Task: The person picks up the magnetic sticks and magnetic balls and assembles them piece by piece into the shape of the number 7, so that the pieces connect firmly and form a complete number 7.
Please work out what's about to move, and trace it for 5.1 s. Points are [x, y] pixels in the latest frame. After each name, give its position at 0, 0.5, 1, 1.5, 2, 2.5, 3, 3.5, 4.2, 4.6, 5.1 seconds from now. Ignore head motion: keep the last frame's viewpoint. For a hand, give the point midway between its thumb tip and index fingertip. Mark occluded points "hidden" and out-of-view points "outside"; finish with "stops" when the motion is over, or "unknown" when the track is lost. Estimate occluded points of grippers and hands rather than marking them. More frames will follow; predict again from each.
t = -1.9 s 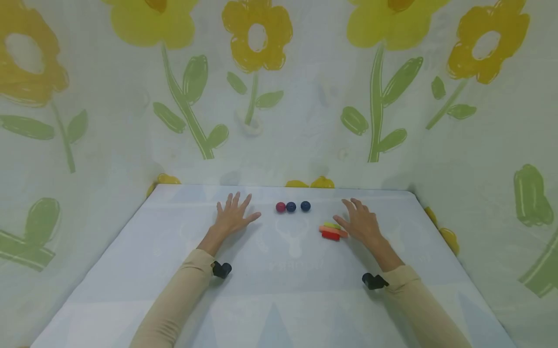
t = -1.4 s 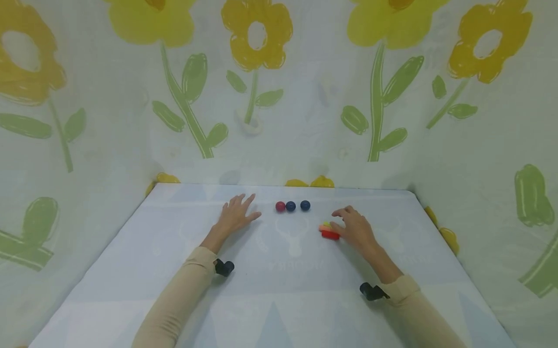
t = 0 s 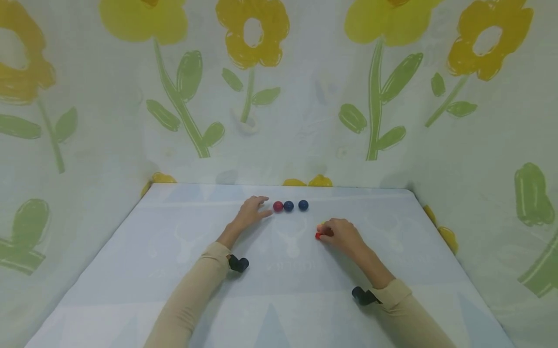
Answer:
red magnetic ball: [278, 206] [278, 206] [277, 206] [277, 207] [276, 207] [274, 209] [272, 213] [272, 216] [275, 221] stops
left hand: [269, 206] [274, 206] [277, 207] [276, 208] [275, 209] [273, 210] [271, 215] [271, 217] [274, 223] stops

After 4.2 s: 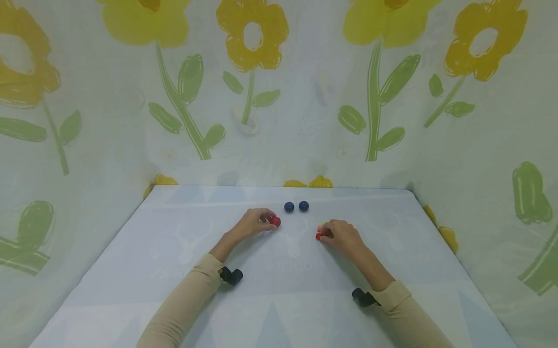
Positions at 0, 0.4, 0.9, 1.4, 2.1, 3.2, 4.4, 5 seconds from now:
red magnetic stick: [325, 236] [325, 235] [325, 236] [324, 236] [324, 237] [317, 231] [300, 228] [298, 228]
right hand: [320, 239] [320, 239] [320, 239] [320, 239] [321, 239] [313, 234] [295, 231] [293, 230]

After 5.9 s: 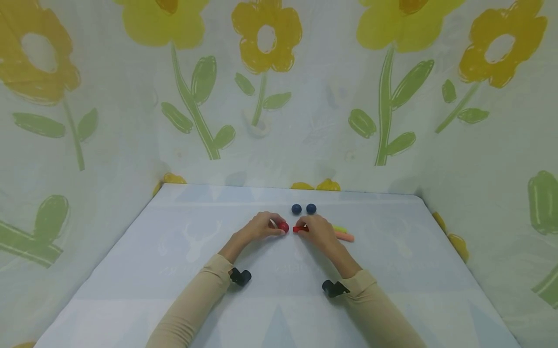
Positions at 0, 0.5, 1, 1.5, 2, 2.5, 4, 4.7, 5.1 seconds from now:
right hand: [296, 231] [293, 230] [292, 230] [292, 229] [294, 229] [306, 228] [312, 209] stops

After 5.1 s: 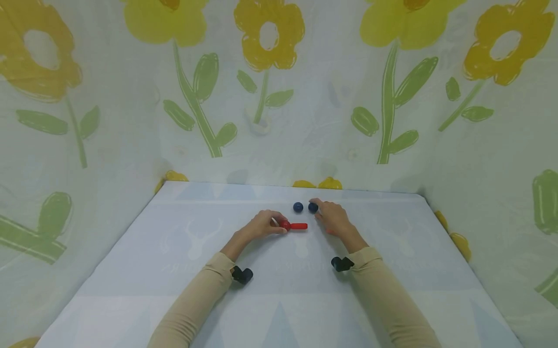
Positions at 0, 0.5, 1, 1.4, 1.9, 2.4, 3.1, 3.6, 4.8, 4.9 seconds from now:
blue magnetic ball: [313, 207] [316, 209] [317, 209] [317, 207] [318, 207] [318, 211] [315, 218] [315, 222] stops
right hand: [312, 210] [313, 211] [314, 211] [313, 211] [314, 210] [315, 213] [313, 220] [312, 225] stops

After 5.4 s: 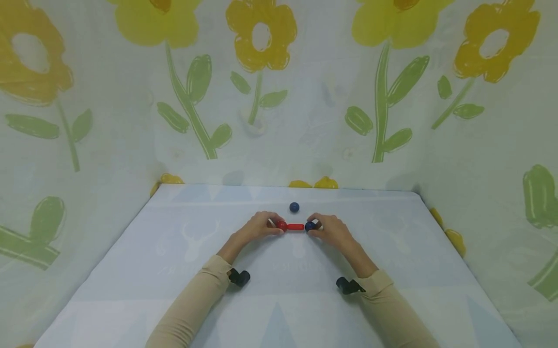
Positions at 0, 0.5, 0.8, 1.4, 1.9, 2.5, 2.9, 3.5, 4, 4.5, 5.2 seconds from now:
right hand: [307, 229] [307, 229] [307, 230] [310, 228] [317, 228] [326, 228] [328, 231] [329, 232] stops

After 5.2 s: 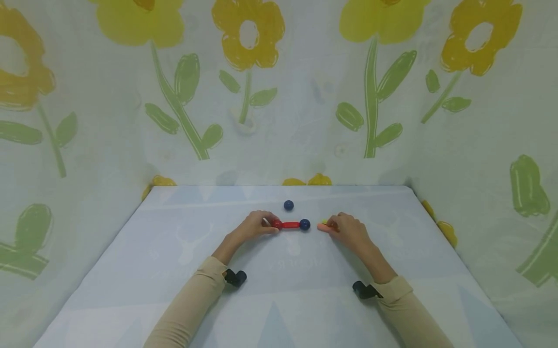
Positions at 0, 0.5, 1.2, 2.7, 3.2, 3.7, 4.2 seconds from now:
peach magnetic stick: [328, 229] [328, 229] [327, 232] [317, 243] [311, 245] [307, 244] [305, 243]
right hand: [326, 231] [325, 230] [325, 231] [315, 241] [310, 242] [306, 241] [304, 241]

